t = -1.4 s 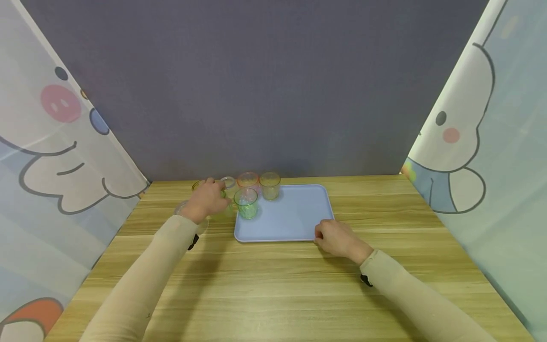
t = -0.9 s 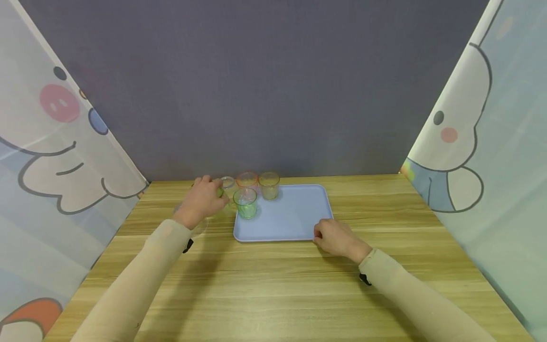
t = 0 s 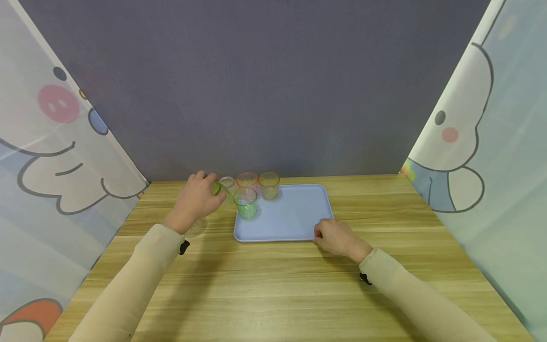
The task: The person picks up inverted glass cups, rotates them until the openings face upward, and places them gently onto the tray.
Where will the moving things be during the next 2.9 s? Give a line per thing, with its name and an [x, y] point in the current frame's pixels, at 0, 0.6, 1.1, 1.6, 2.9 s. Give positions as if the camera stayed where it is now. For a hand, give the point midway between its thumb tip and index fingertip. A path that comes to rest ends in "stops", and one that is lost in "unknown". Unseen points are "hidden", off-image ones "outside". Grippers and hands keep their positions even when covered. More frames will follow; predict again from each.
tall green glass cup: [223, 196] [226, 193] [230, 195] [237, 196] [253, 196]
left hand: [215, 187] [220, 185] [225, 187] [230, 188] [241, 189]
right hand: [317, 245] [317, 245] [315, 244] [309, 236] [299, 216]

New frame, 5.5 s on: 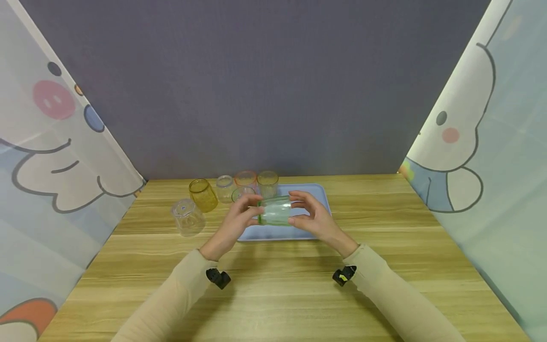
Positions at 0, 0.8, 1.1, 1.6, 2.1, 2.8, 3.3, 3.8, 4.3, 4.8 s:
tall green glass cup: hidden [278, 211] [278, 211] [282, 209] [284, 206] [287, 203] [289, 202] [290, 199] [290, 194] [290, 191]

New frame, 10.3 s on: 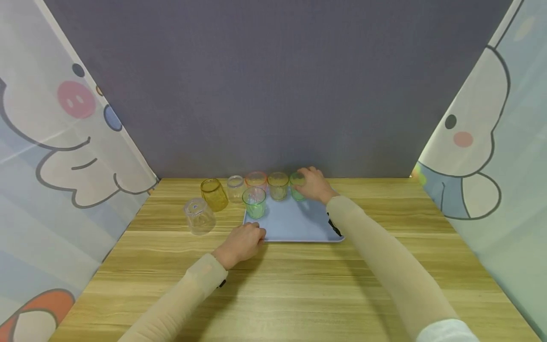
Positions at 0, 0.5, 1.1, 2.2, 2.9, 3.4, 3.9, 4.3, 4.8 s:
left hand: [259, 247] [259, 246] [258, 246] [255, 233] [236, 211] [222, 207] [209, 205] [204, 206] [200, 207]
right hand: [295, 179] [299, 183] [303, 202] [315, 233] [322, 246] stops

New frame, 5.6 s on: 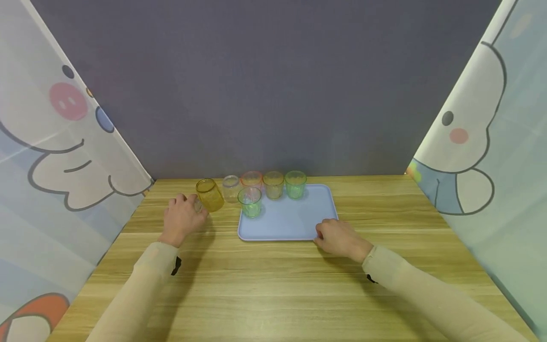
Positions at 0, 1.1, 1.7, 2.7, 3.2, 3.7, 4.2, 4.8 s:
large clear faceted glass cup: [197, 212] [200, 210] [201, 207] [206, 204] [213, 206] [220, 208] [228, 208] [236, 209]
left hand: [194, 205] [195, 204] [194, 199] [193, 192] [199, 194] [205, 197] [213, 198] [218, 196]
right hand: [321, 245] [320, 245] [320, 245] [319, 245] [318, 245] [314, 237] [303, 227] [296, 213]

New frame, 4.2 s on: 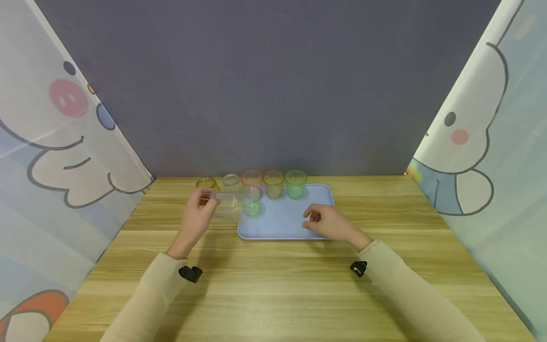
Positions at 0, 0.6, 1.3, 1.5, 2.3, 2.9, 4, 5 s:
large clear faceted glass cup: [228, 204] [236, 204] [256, 211] [260, 214] [273, 215] [276, 215] [287, 206] [301, 202]
left hand: [213, 195] [218, 194] [240, 202] [243, 205] [255, 208] [260, 208] [250, 198] [217, 190]
right hand: [304, 225] [297, 212] [292, 208] [293, 208] [291, 212] [290, 211] [298, 199] [305, 197]

